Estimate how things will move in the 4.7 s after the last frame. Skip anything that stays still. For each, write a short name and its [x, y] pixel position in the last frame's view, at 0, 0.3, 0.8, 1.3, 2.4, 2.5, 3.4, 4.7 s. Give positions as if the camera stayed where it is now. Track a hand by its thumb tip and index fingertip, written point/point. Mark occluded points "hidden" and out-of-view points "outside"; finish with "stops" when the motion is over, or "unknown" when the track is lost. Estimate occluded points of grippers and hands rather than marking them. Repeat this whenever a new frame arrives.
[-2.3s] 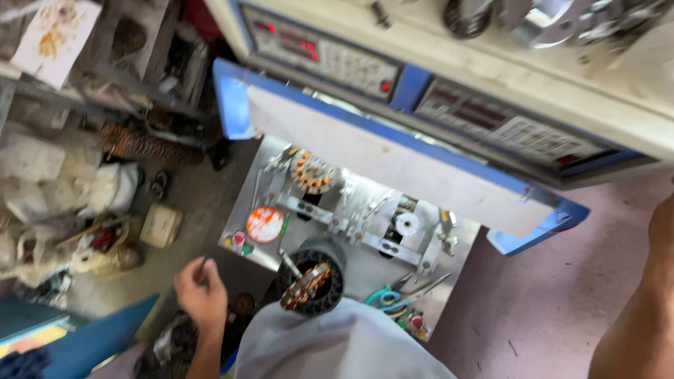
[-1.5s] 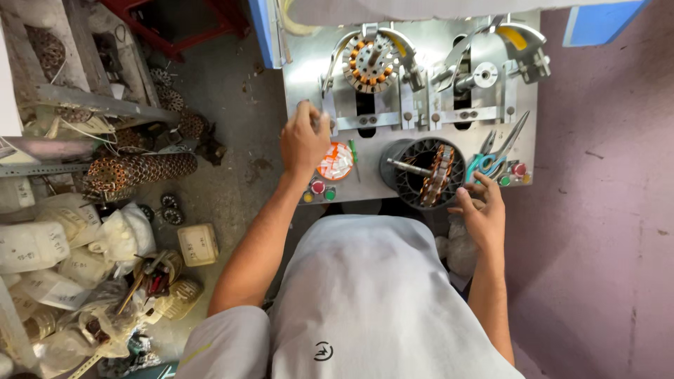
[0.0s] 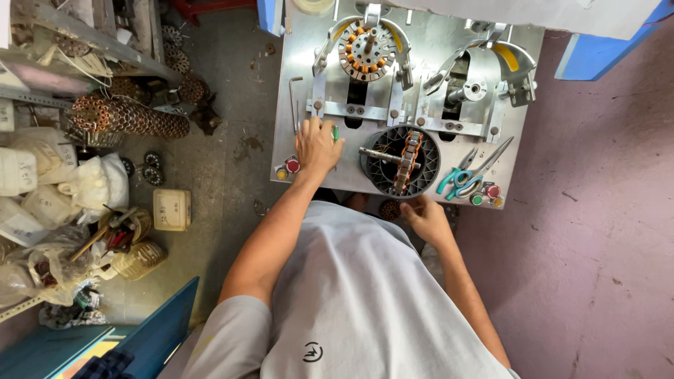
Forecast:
green-handled screwdriver: [335, 136] [335, 136] [345, 137] hidden [520, 184] [529, 180] [489, 180] [501, 124]
copper-wound stator with steel shaft: [406, 162] [406, 162] [406, 162] [406, 162] [406, 162] [433, 163] [443, 168] [450, 157]
left hand: [342, 142]/[333, 128] [329, 144]/[320, 138] [354, 149]/[347, 136] [347, 146]/[348, 149] [446, 203]/[462, 117] [439, 199]/[464, 121] [442, 165]/[470, 151] [450, 153]/[474, 126]
right hand: [403, 204]/[407, 201] [396, 209]/[402, 204] [376, 208]/[378, 198] [360, 194]/[361, 186] [487, 185]/[533, 176] [496, 178]/[542, 176] [457, 186]/[484, 205] [476, 152]/[514, 136]

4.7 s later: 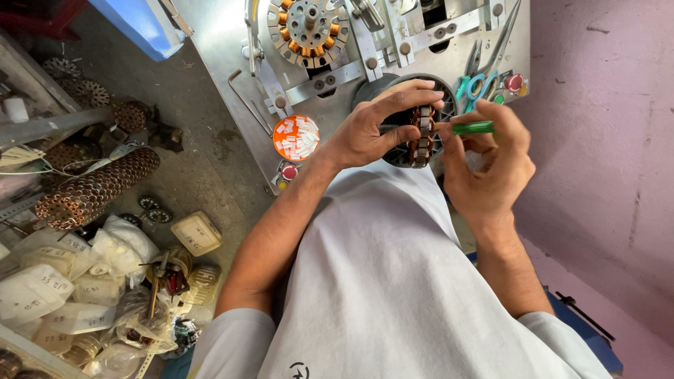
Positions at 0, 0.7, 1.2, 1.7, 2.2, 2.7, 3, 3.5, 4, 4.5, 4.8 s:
green-handled screwdriver: [465, 128] [471, 147] [498, 151] [492, 154] [491, 159] [476, 175] [467, 185] [453, 200] [458, 196] [455, 200] [453, 202]
small white insulation piece: hidden hidden hidden hidden hidden [381, 192] [401, 190] [412, 190] [410, 193] [390, 206] [394, 191]
left hand: [421, 137]/[436, 95] [422, 139]/[432, 93] [296, 151]/[290, 140] [299, 150]/[296, 144] [303, 150]/[297, 148] [376, 207]/[372, 197] [394, 194]/[392, 186] [404, 190]/[405, 188] [402, 191]/[399, 186] [385, 204]/[386, 197] [345, 176]/[345, 170]
right hand: [450, 126]/[488, 105] [455, 137]/[487, 142] [495, 131]/[507, 126] [488, 138]/[499, 129] [491, 145]/[496, 135] [394, 201]/[386, 196] [408, 184]/[407, 178] [417, 187]/[422, 183] [417, 192]/[421, 184] [397, 203]/[400, 196] [402, 194]/[403, 188]

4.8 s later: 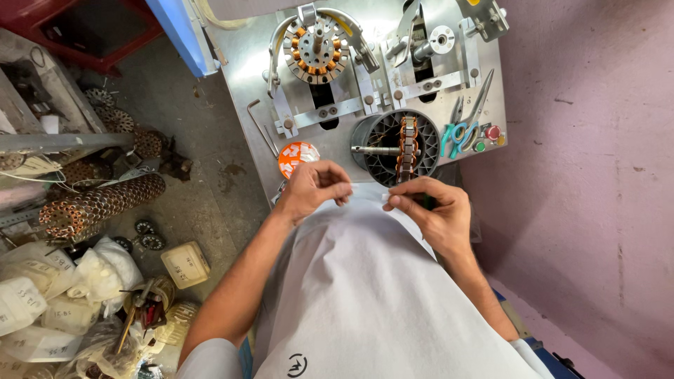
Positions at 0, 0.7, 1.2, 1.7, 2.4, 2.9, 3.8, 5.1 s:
green-handled screwdriver: [436, 205] [432, 208] [427, 208] [447, 206] [455, 187] [443, 186] [460, 158] [452, 197]
copper-wound stator with steel shaft: [406, 151] [406, 151] [406, 151] [406, 151] [418, 152] [418, 157] [414, 161] [419, 152]
small white insulation piece: [385, 197] [395, 188] [400, 191] [414, 194] [429, 160] [427, 160] [425, 170] hidden
left hand: [343, 188]/[343, 183] [392, 194]/[388, 183] [391, 188]/[394, 185] [409, 193]/[410, 185] [410, 156]/[429, 127] [415, 155]/[431, 138] [412, 171]/[428, 137] [423, 176]/[439, 136]
right hand: [393, 200]/[393, 194] [402, 185]/[406, 181] [408, 190]/[410, 186] [418, 196]/[423, 189] [432, 163]/[439, 158] [429, 164]/[433, 159] [428, 168]/[433, 159] [436, 183]/[467, 189]

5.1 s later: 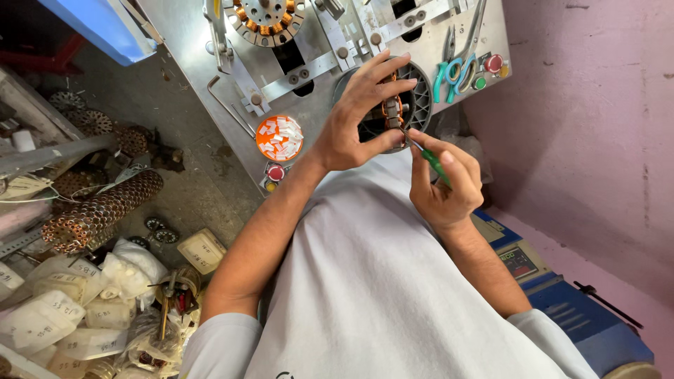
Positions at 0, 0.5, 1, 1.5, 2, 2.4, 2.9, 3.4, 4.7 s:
green-handled screwdriver: [432, 161] [438, 140] [428, 120] [463, 117] [439, 85] [498, 115] [470, 115] [434, 159] [429, 145]
small white insulation piece: hidden hidden hidden hidden hidden hidden hidden [279, 133] [393, 138]
left hand: [401, 136]/[411, 87] [393, 130]/[402, 104] [393, 131]/[403, 106] [389, 117]/[404, 97] [389, 120]/[395, 73] [360, 118]/[352, 94] [283, 144]/[276, 136] [285, 142]/[265, 122] [380, 142]/[374, 130]
right hand: [415, 144]/[446, 152] [419, 137]/[450, 152] [420, 117]/[444, 120] [440, 114]/[483, 111] [428, 94]/[439, 70] [466, 103]/[509, 96] [450, 108]/[482, 96] [443, 124]/[429, 107] [407, 136]/[410, 130]

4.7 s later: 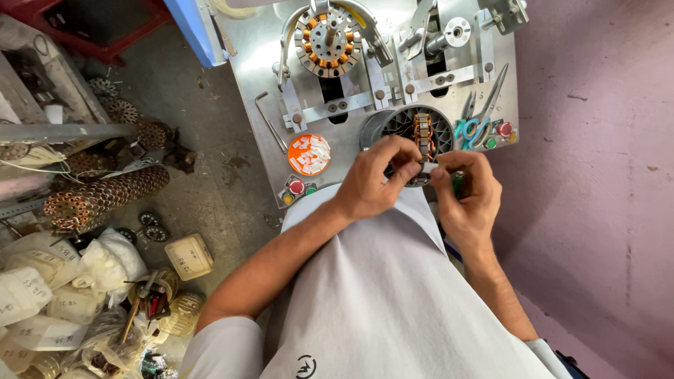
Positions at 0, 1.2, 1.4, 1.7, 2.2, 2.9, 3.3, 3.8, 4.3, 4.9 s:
green-handled screwdriver: [458, 179] [453, 171] [464, 147] [478, 148] [467, 143] [491, 154] [493, 167] [483, 179] [465, 179] [490, 191]
copper-wound stator with steel shaft: [423, 142] [425, 154] [425, 156] [425, 156] [421, 156] [425, 148] [430, 151] [440, 153] [438, 149] [437, 148]
left hand: [417, 168]/[415, 156] [423, 154]/[439, 140] [421, 155]/[438, 138] [420, 167]/[437, 138] [418, 169]/[434, 139] [429, 186]/[441, 102] [435, 186]/[449, 109] [442, 186]/[465, 115] [434, 152]/[452, 133] [431, 153]/[448, 133]
right hand: [439, 168]/[444, 163] [435, 163]/[441, 157] [438, 160]/[441, 150] [439, 160]/[440, 149] [433, 157]/[437, 148] [494, 147]/[510, 129] [474, 164]/[518, 158] [464, 170]/[511, 170] [455, 172]/[480, 183] [470, 173]/[500, 184]

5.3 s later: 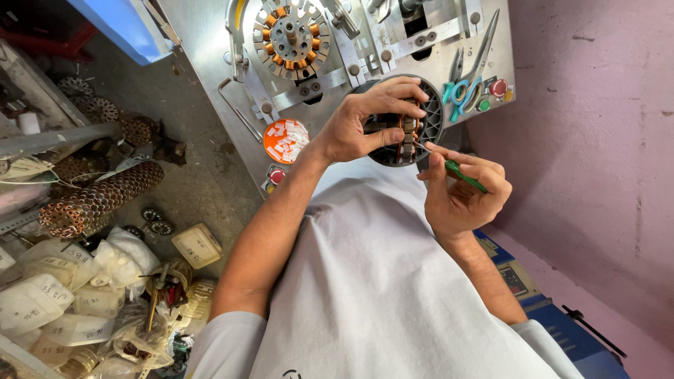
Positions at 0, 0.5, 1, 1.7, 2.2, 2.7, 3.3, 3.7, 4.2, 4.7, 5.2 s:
green-handled screwdriver: [455, 169] [442, 164] [470, 132] [457, 136] [440, 154] [442, 159] [408, 190] [426, 186] [459, 168] [455, 170] [445, 163]
small white insulation piece: hidden hidden hidden hidden hidden hidden [363, 175] [382, 175] [430, 147] [426, 143] [422, 140]
left hand: [405, 139]/[417, 117] [403, 141]/[417, 118] [401, 132]/[418, 114] [393, 133]/[403, 109] [288, 152]/[284, 143] [286, 151]/[283, 147] [356, 177]/[352, 174] [375, 174]/[372, 170] [406, 150]/[407, 131] [404, 148]/[424, 120] [408, 137]/[425, 121]
right hand: [438, 157]/[469, 167] [428, 154]/[457, 168] [447, 121]/[488, 129] [439, 127]/[478, 137] [417, 144]/[457, 133] [417, 152]/[455, 139] [367, 173]/[368, 166] [389, 173]/[395, 168] [436, 150]/[443, 144] [429, 148]/[437, 145] [424, 147]/[427, 141]

